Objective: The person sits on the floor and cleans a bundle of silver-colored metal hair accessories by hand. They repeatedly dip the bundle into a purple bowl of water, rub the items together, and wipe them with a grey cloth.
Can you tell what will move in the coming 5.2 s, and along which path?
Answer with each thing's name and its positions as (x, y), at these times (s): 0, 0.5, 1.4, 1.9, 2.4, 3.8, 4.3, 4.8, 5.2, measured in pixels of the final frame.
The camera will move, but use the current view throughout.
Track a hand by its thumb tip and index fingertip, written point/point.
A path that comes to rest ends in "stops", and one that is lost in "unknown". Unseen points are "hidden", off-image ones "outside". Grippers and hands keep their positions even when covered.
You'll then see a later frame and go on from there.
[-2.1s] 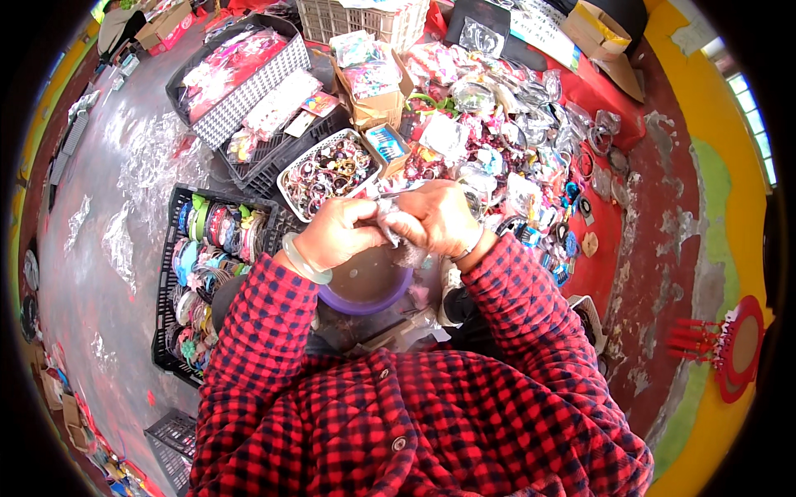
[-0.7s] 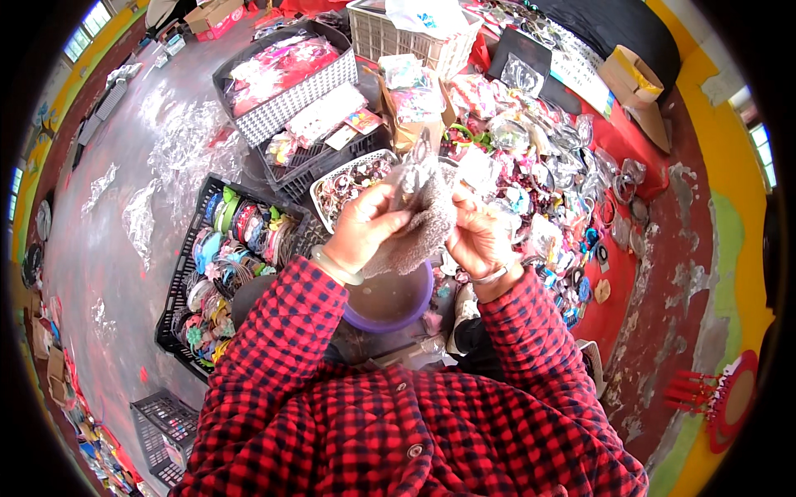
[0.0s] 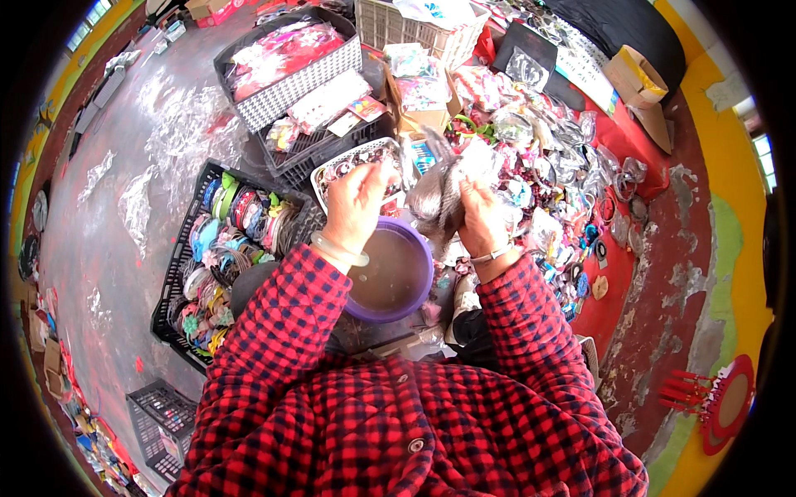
bundle of headbands in clear plastic: (435, 184) (390, 184) (370, 185) (378, 176) (375, 180) (378, 185) (386, 178) (378, 182) (386, 179)
grey cloth: (453, 199) (406, 222) (399, 233) (392, 238) (392, 244) (388, 240) (393, 235) (391, 251) (396, 235)
left hand: (392, 170)/(401, 180) (373, 166)/(399, 173) (352, 152)/(384, 162) (374, 172)/(402, 180) (364, 166)/(384, 173) (353, 158)/(377, 160) (380, 174)/(401, 180) (345, 149)/(372, 157) (381, 167)/(404, 179)
right hand: (460, 179)/(450, 168) (398, 221)/(395, 220) (401, 234)/(396, 228) (396, 224)/(385, 212) (390, 244)/(387, 236) (388, 249)/(388, 240) (397, 227)/(386, 220) (392, 243)/(390, 242) (398, 228)/(388, 224)

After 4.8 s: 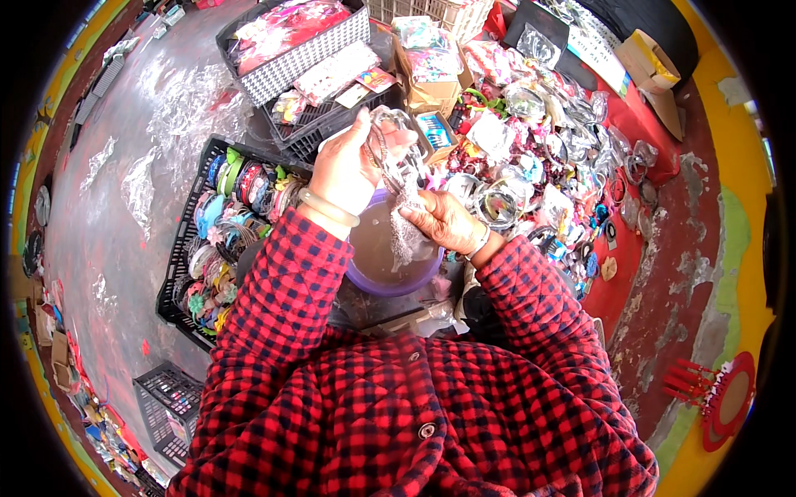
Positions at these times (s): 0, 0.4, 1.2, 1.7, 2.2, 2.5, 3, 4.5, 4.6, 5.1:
bundle of headbands in clear plastic: (392, 149) (400, 146) (381, 142) (342, 125) (412, 159) (418, 151) (411, 148) (419, 186) (422, 189) (433, 213)
grey cloth: (404, 221) (410, 205) (414, 210) (438, 174) (487, 161) (495, 132) (411, 139) (425, 222) (430, 217) (465, 233)
left hand: (357, 115)/(385, 124) (395, 133)/(419, 146) (367, 121)/(387, 131) (312, 103)/(335, 105) (419, 168)/(425, 159) (425, 188)/(429, 185) (421, 186)/(426, 178) (415, 228)/(422, 224) (421, 232)/(431, 227) (399, 230)/(405, 225)
right hand: (406, 212)/(403, 212) (412, 197)/(402, 193) (413, 194)/(407, 203) (474, 174)/(456, 160) (514, 152)/(523, 120) (466, 163)/(472, 149) (447, 210)/(421, 177) (412, 217)/(431, 204) (414, 211)/(438, 209) (465, 186)/(464, 203)

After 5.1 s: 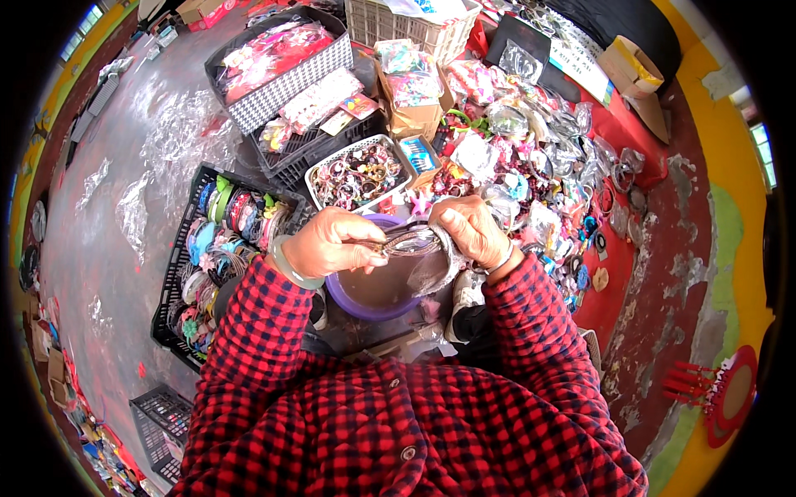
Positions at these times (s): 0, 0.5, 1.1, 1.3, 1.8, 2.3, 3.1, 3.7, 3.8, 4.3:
bundle of headbands in clear plastic: (408, 241) (406, 224) (407, 239) (412, 244) (408, 231) (400, 239) (413, 230) (403, 237) (402, 236) (372, 169)
grey cloth: (440, 258) (422, 258) (431, 261) (442, 251) (436, 250) (427, 260) (446, 247) (420, 268) (424, 266) (479, 213)
left hand: (376, 259)/(381, 253) (405, 256)/(409, 247) (398, 264)/(391, 264) (386, 260)/(382, 258) (403, 242)/(403, 232) (408, 258)/(399, 262) (379, 252)/(385, 244) (410, 261)/(416, 252) (410, 259)/(415, 251) (345, 210)/(346, 207)
right hand: (437, 213)/(439, 229) (406, 230)/(424, 235) (430, 222)/(434, 234) (446, 206)/(449, 225) (431, 200)/(439, 219) (414, 220)/(418, 230) (461, 186)/(440, 207) (403, 224)/(415, 231) (408, 220)/(419, 228) (509, 154)/(489, 174)

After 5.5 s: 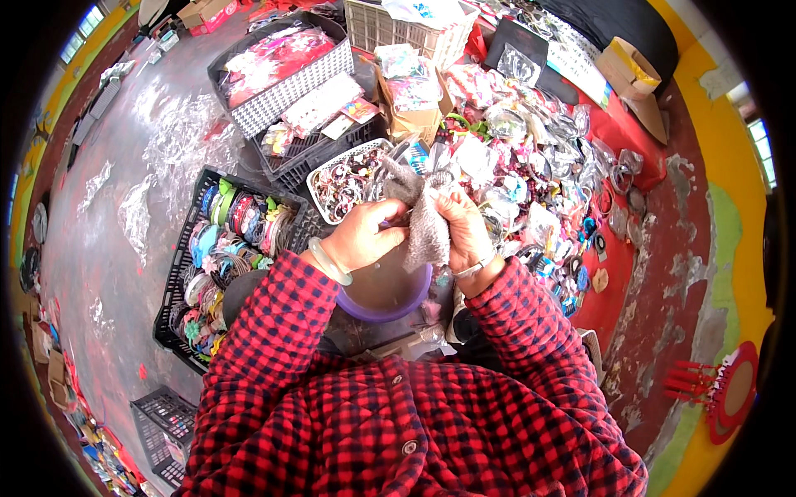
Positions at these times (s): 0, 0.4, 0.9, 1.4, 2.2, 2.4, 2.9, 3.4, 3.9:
bundle of headbands in clear plastic: (396, 193) (402, 184) (404, 183) (399, 180) (396, 175) (396, 172) (373, 138) (402, 166) (427, 191)
grey cloth: (425, 217) (436, 205) (448, 196) (505, 172) (436, 198) (436, 200) (467, 164) (422, 209) (441, 211)
left hand: (404, 229)/(407, 219) (412, 230)/(410, 224) (414, 239)/(413, 234) (403, 235)/(406, 227) (409, 230)/(412, 226) (408, 235)/(412, 230) (349, 178)/(360, 175) (359, 182)/(375, 181) (391, 195)/(402, 197)
right hand: (438, 191)/(430, 177) (456, 181)/(443, 165) (469, 168)/(453, 153) (532, 153)/(515, 142) (445, 170)/(446, 158) (462, 166)/(459, 162) (514, 146)/(481, 130) (422, 181)/(422, 164) (444, 173)/(447, 163)

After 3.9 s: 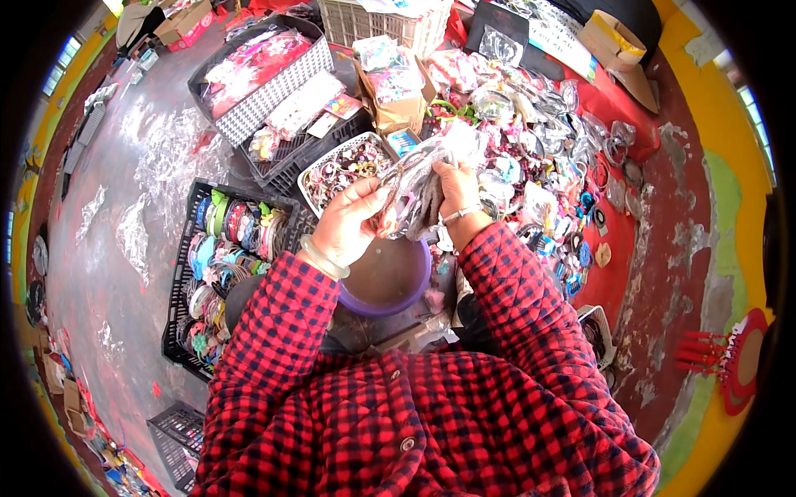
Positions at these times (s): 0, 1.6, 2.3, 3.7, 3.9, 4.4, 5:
bundle of headbands in clear plastic: (415, 180) (364, 166) (363, 156) (365, 175) (359, 178) (375, 167) (349, 171)
grey cloth: (433, 199) (375, 214) (379, 213) (377, 231) (373, 237) (378, 238) (377, 250)
left hand: (378, 188)/(388, 189) (347, 163)/(372, 162) (363, 169)/(388, 164) (364, 175)/(384, 180) (349, 167)/(373, 179) (364, 174)/(387, 177) (318, 154)/(343, 156)
right hand: (432, 160)/(434, 150) (378, 202)/(375, 184) (383, 199)/(378, 181) (373, 221)/(368, 201) (371, 235)/(368, 223) (376, 218)/(374, 209) (370, 237)/(371, 228)

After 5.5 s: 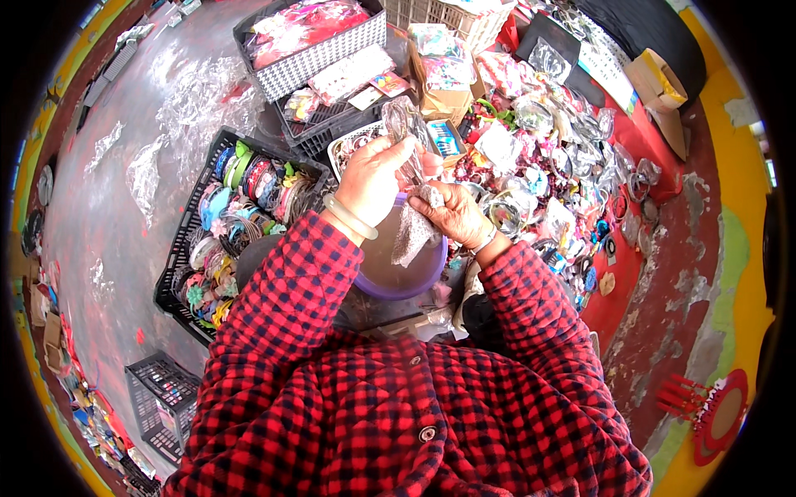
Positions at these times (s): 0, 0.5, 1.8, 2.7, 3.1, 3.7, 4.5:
bundle of headbands in clear plastic: (405, 139) (392, 141) (381, 157) (416, 143) (414, 151) (407, 136) (407, 135)
grey cloth: (415, 226) (422, 222) (472, 172) (445, 214) (417, 222) (414, 225) (423, 229)
left hand: (404, 140)/(421, 147) (378, 124)/(399, 132) (371, 120)/(383, 125) (427, 162)/(428, 169) (399, 137)/(421, 148) (360, 112)/(391, 125) (348, 110)/(368, 123)
right hand: (413, 203)/(411, 203) (414, 199)/(409, 193) (473, 162)/(480, 163) (434, 191)/(441, 185) (422, 189)/(420, 160) (422, 197)/(427, 195) (427, 205)/(425, 191)

